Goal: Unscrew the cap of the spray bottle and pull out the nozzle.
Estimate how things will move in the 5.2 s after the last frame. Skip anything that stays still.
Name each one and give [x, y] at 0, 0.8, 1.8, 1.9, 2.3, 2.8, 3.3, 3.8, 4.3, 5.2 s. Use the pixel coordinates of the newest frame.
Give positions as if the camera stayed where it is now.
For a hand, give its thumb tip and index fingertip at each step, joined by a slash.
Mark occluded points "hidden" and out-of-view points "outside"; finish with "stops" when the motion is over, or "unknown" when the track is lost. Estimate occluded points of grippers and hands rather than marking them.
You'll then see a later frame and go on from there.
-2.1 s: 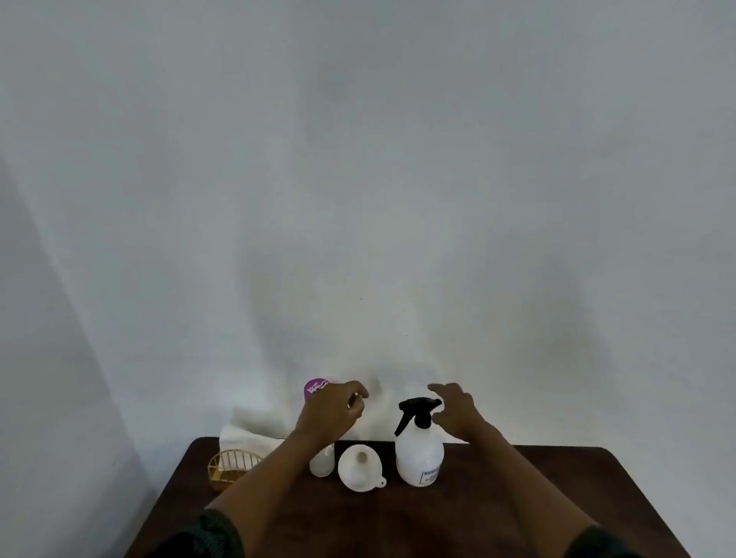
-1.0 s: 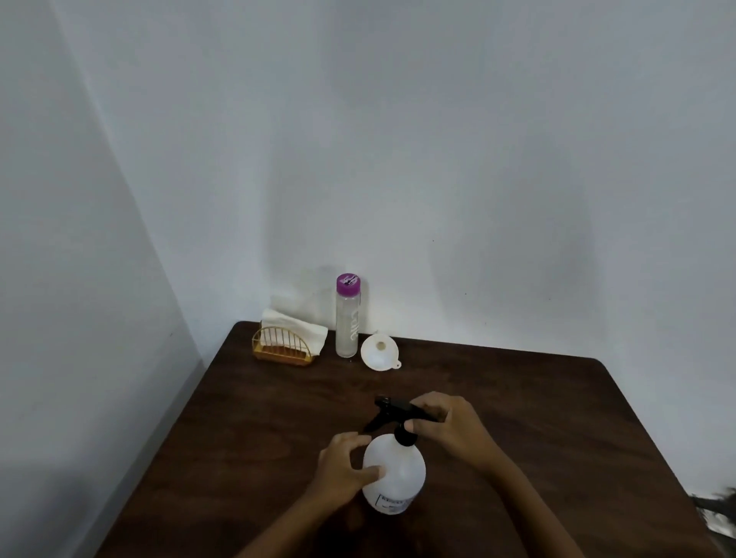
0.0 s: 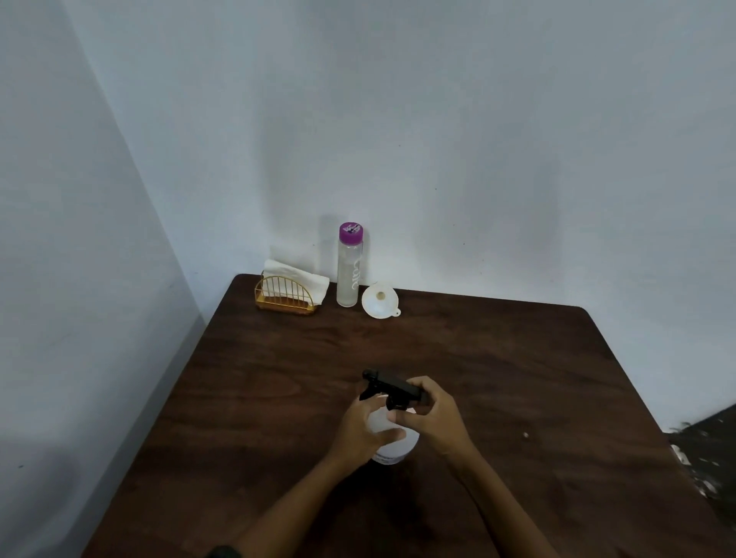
black spray nozzle with tube: [393, 388] [393, 394] [392, 397] [393, 396] [392, 397] [393, 394] [399, 404] [394, 400] stops

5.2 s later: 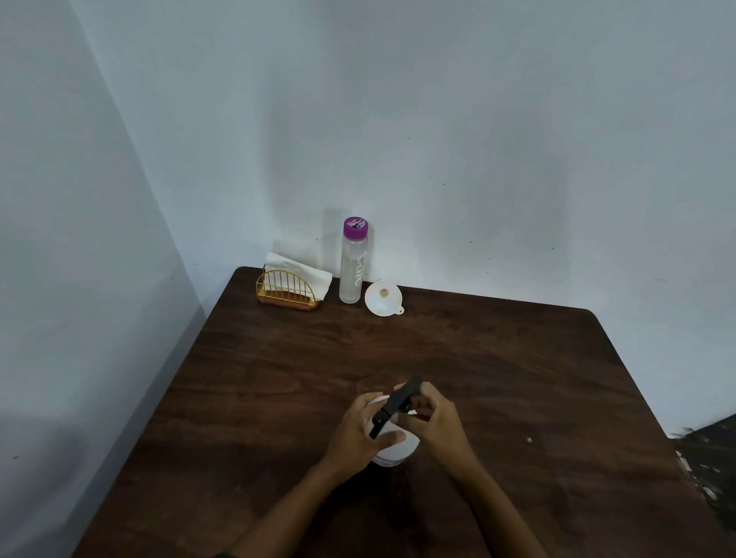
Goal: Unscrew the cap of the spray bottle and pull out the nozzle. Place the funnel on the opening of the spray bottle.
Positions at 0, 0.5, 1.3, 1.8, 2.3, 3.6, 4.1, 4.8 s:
black spray nozzle with tube: [398, 400] [413, 371] [505, 263] [500, 342] [469, 406] hidden [456, 415] [456, 415]
white plastic funnel: [383, 298] [383, 298] [383, 298] [383, 298] [383, 298] [383, 295] [386, 320] [408, 358]
left hand: [410, 435]/[398, 399] [409, 433]/[398, 397] [405, 431]/[391, 395] [405, 431]/[394, 396] [405, 434]/[393, 397] [346, 341]/[356, 334] [353, 339]/[346, 318] [379, 343]/[390, 342]
right hand: [390, 416]/[393, 394] [414, 390]/[409, 370] [493, 289]/[497, 262] [502, 362]/[503, 356] [475, 421]/[484, 432] [392, 304]/[396, 300] [403, 320]/[405, 324] [433, 343]/[427, 355]

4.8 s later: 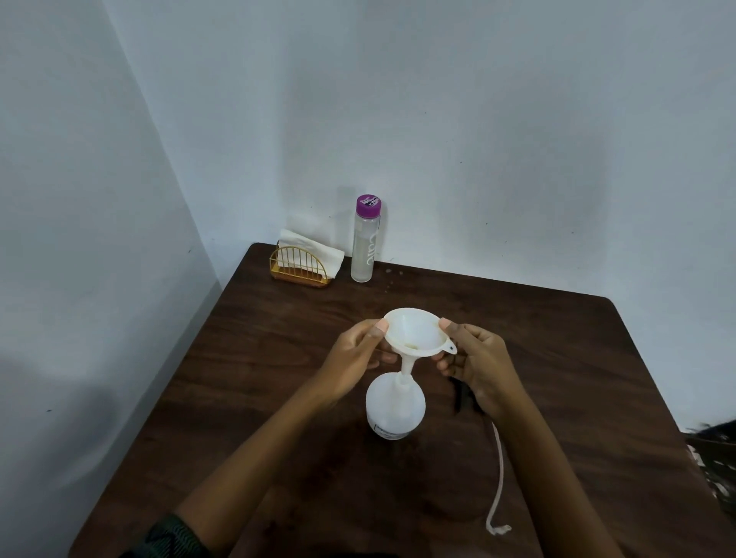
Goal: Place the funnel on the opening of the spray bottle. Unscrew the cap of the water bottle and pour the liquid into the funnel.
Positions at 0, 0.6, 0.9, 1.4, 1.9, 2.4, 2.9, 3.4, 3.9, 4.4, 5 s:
white plastic funnel: [414, 335] [414, 353] [413, 362] stops
clear water bottle: [365, 249] [365, 249] [365, 249] [365, 249] [365, 249] [365, 249] [365, 249] [363, 248] [381, 250] [503, 289] [533, 397]
purple bottle cap: [368, 205] [368, 205] [368, 205] [368, 205] [368, 205] [368, 205] [368, 205] [369, 206] [395, 205] [540, 222] [574, 323]
left hand: [386, 319]/[397, 319] [385, 339]/[400, 342] [385, 351]/[398, 353] [399, 360]/[390, 317] [401, 387]/[396, 335] [400, 381]/[395, 326] [361, 287]/[363, 271] [337, 260]/[344, 252] [334, 251]/[343, 241] [427, 229]/[442, 211] [578, 342]/[582, 292]
right hand: [440, 321]/[433, 334] [439, 341]/[431, 352] [436, 351]/[429, 362] [441, 350]/[435, 342] [435, 357]/[426, 334] [432, 353]/[424, 330] [409, 268]/[403, 262] [351, 227]/[375, 205] [374, 234]/[387, 213] [501, 257]/[510, 227] [524, 364]/[533, 312]

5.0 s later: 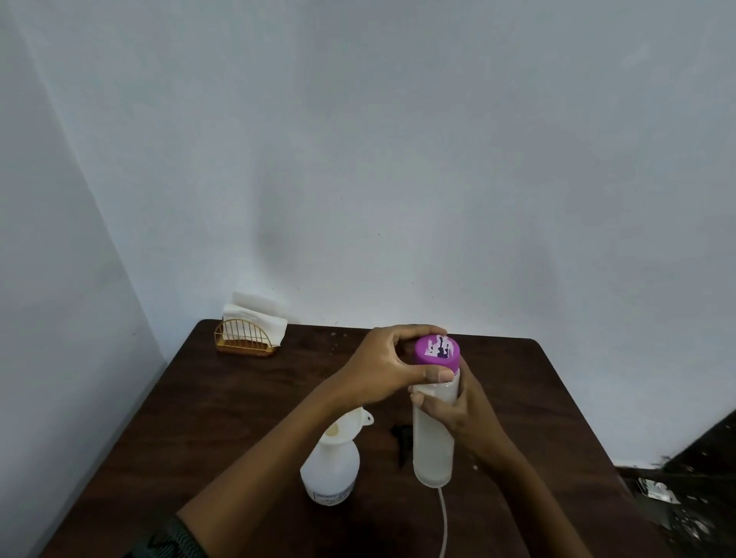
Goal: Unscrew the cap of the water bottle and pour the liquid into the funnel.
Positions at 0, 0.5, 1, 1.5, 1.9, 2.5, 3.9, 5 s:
clear water bottle: [435, 428] [451, 442] [430, 439] [411, 446] [411, 446] [408, 440] [399, 425] [388, 411]
purple bottle cap: [437, 352] [460, 370] [442, 372] [403, 375] [397, 372] [391, 370] [262, 471] hidden
left hand: [448, 369]/[448, 327] [436, 361]/[439, 326] [453, 410]/[454, 335] [439, 399]/[445, 353] [405, 398]/[411, 348] [401, 389]/[423, 335] [279, 491]/[268, 455] [347, 444]/[333, 376]
right hand: [411, 395]/[421, 350] [424, 409]/[439, 365] [408, 419]/[428, 361] [381, 426]/[395, 370] [387, 432]/[397, 377] [381, 424]/[398, 373] [377, 429]/[390, 378] [369, 435]/[370, 380]

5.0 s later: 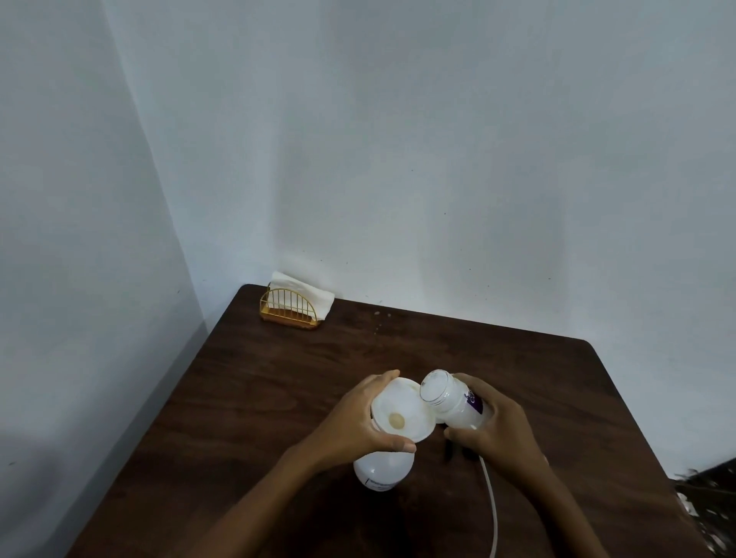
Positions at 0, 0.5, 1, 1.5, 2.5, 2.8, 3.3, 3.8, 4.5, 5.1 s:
clear water bottle: [470, 415] [480, 420] [482, 421] [486, 421] stops
right hand: [442, 436]/[449, 378] [435, 432]/[441, 377] [435, 431]/[437, 376] [439, 425]/[438, 373] [437, 425]/[437, 376] [438, 427]/[437, 380] [437, 425]/[435, 378] [437, 422]/[434, 376] stops

